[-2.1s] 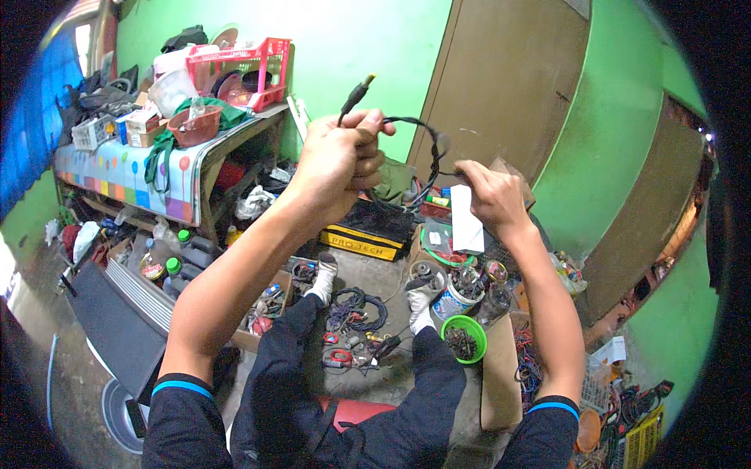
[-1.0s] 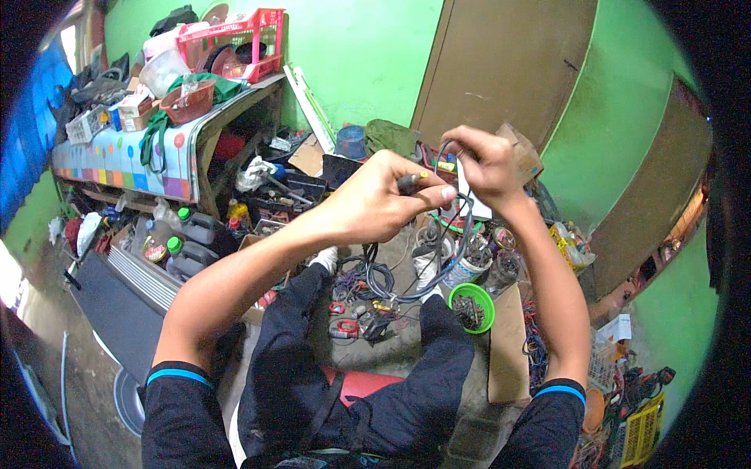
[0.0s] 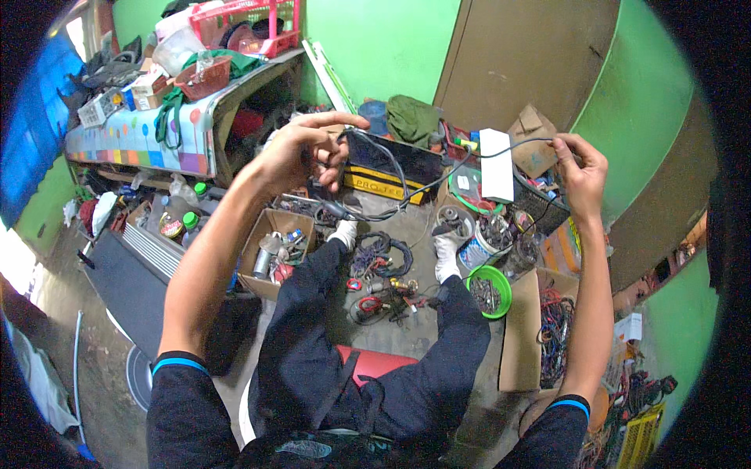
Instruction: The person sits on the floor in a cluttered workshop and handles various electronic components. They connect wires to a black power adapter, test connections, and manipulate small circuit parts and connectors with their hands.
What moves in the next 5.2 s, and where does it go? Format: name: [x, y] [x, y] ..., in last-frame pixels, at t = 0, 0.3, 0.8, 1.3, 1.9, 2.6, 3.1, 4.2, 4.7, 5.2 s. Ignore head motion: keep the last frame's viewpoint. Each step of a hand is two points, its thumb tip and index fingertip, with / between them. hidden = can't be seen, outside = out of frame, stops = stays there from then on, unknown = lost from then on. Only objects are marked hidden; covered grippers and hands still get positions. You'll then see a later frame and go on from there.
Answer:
black power adapter with cable: [393, 305] [433, 301] [426, 304] [426, 291] [388, 289] [450, 214] [429, 226] [503, 239] [554, 263] [428, 220]
left hand: [336, 135]/[365, 133] [361, 204]/[352, 197] [265, 75]/[260, 80] outside/[168, 19] outside [398, 184]/[397, 188] [407, 208]/[416, 218] [361, 167]/[370, 184] [300, 151]/[309, 166] [402, 190]/[402, 186]
right hand: [558, 138]/[553, 141] [516, 163]/[518, 159] [505, 189]/[509, 187] [434, 283]/[434, 266] [424, 277]/[416, 283] [463, 236]/[491, 235] [426, 238]/[438, 217] [498, 240]/[499, 240] [571, 253]/[564, 247] [422, 229]/[439, 212]

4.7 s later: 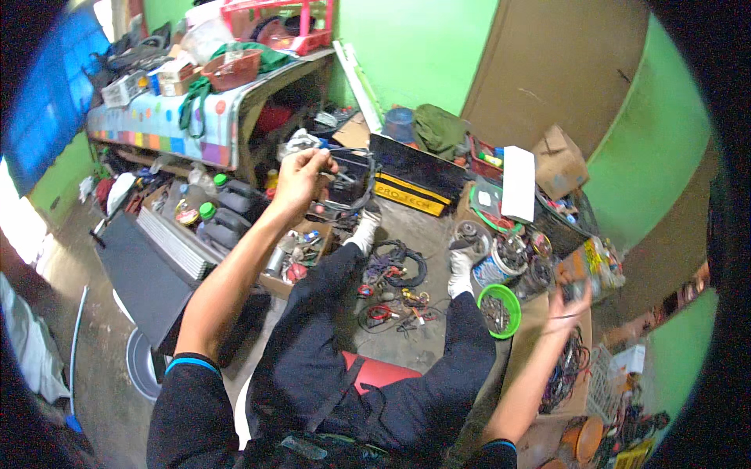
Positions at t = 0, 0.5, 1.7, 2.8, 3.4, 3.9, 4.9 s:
black power adapter with cable: [571, 291] [451, 236] [428, 265] [437, 267] [502, 293] [631, 307] [500, 268]
left hand: [325, 151]/[332, 167] [427, 203]/[427, 199] [419, 254]/[408, 258] [423, 253]/[426, 261] [308, 145]/[304, 168] [297, 159]/[280, 165] [447, 198]/[429, 222]
right hand: [587, 280]/[581, 274] [443, 245]/[462, 228] [531, 245]/[531, 238] [428, 298]/[437, 262] [497, 300]/[509, 276] [631, 302]/[644, 312] [461, 296]/[465, 248]

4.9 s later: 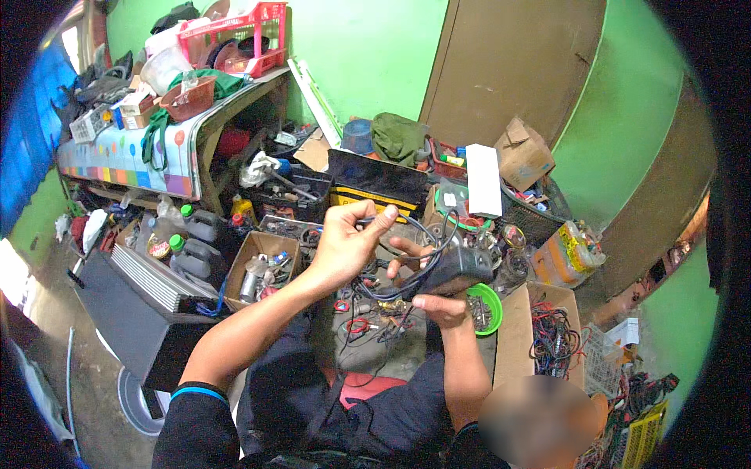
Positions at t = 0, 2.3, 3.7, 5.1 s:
black power adapter with cable: [455, 270] [474, 307] [516, 256] [440, 264]
left hand: [393, 208]/[379, 234] [374, 227]/[367, 220] [411, 305]/[431, 284] [390, 235]/[373, 234]
right hand: [419, 302]/[417, 255] [438, 331]/[442, 280] [492, 282]/[494, 251] [436, 284]/[456, 243]

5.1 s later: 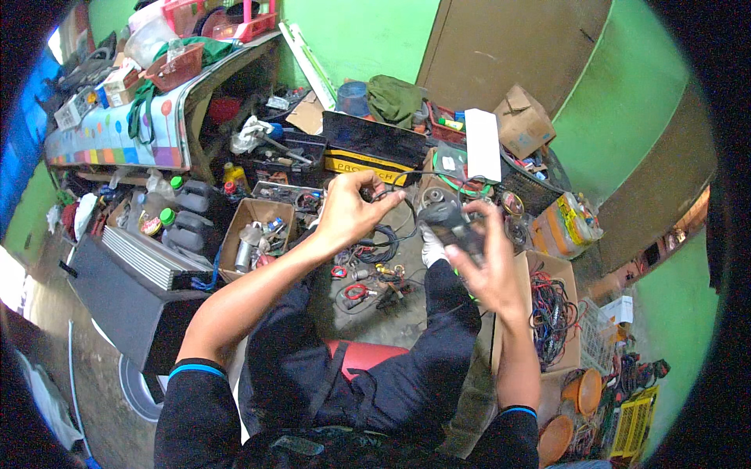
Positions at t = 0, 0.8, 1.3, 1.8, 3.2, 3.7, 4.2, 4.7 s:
black power adapter with cable: [452, 230] [425, 210] [420, 229] [419, 250] [425, 262] [468, 226] [536, 188] [523, 187]
left hand: [399, 198]/[380, 197] [416, 211]/[424, 212] [390, 208]/[400, 210] [398, 235]/[403, 238] [378, 184]/[368, 183] [324, 163]/[315, 157] [361, 185]/[357, 188] [347, 195]/[337, 207]
right hand: [449, 250]/[470, 208] [415, 244]/[447, 201] [450, 217]/[449, 217] [428, 234]/[425, 232] [426, 288]/[405, 224] [449, 240]/[461, 209] [524, 194]/[543, 165] [520, 197]/[532, 164]

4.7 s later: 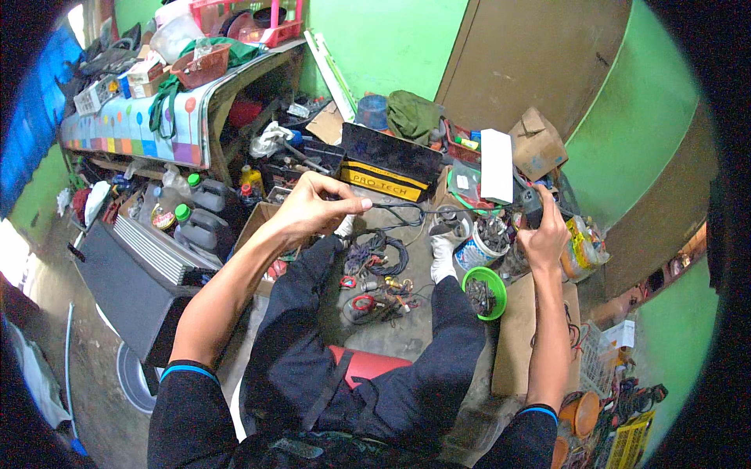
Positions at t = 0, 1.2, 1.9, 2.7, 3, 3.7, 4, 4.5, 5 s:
black power adapter with cable: [532, 208] [583, 208] [417, 238] [407, 251] [392, 249] [401, 249] [466, 230] [564, 265] [442, 302]
left hand: [366, 207]/[355, 217] [352, 203]/[347, 205] [394, 202]/[390, 200] [408, 245]/[393, 242] [400, 231]/[390, 216] [416, 230]/[406, 227] [381, 204]/[378, 209] [324, 179]/[330, 176] [391, 199]/[396, 199]
right hand: [528, 217]/[540, 186] [575, 212]/[588, 192] [409, 233]/[423, 205] [402, 242]/[433, 211] [384, 253]/[404, 216] [414, 250]/[419, 211] [483, 222]/[483, 221] [561, 254]/[584, 234] [448, 320]/[408, 248]

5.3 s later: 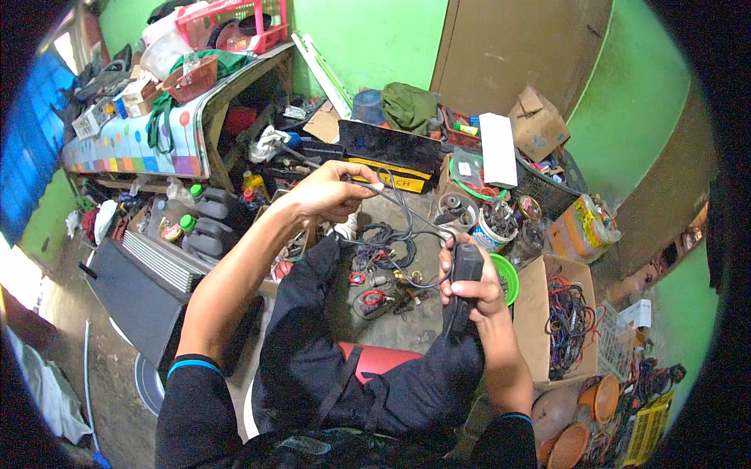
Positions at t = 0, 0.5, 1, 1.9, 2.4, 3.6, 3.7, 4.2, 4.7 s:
black power adapter with cable: [462, 288] [528, 288] [583, 274] [498, 227] [410, 238] [467, 214] [550, 196] [481, 238] [453, 321]
left hand: [375, 194]/[374, 193] [315, 162]/[320, 154] [288, 164]/[292, 153] [362, 158]/[359, 167] [414, 186]/[407, 187] [416, 254]/[411, 208] [370, 229]/[361, 216] [369, 200]/[350, 198] [382, 198]/[366, 189]
right hand: [454, 293]/[450, 247] [542, 282]/[558, 240] [605, 261]/[607, 258] [534, 199]/[521, 200] [399, 227]/[439, 195] [469, 207]/[478, 198] [565, 183]/[559, 178] [478, 280]/[466, 203] [446, 361]/[408, 294]

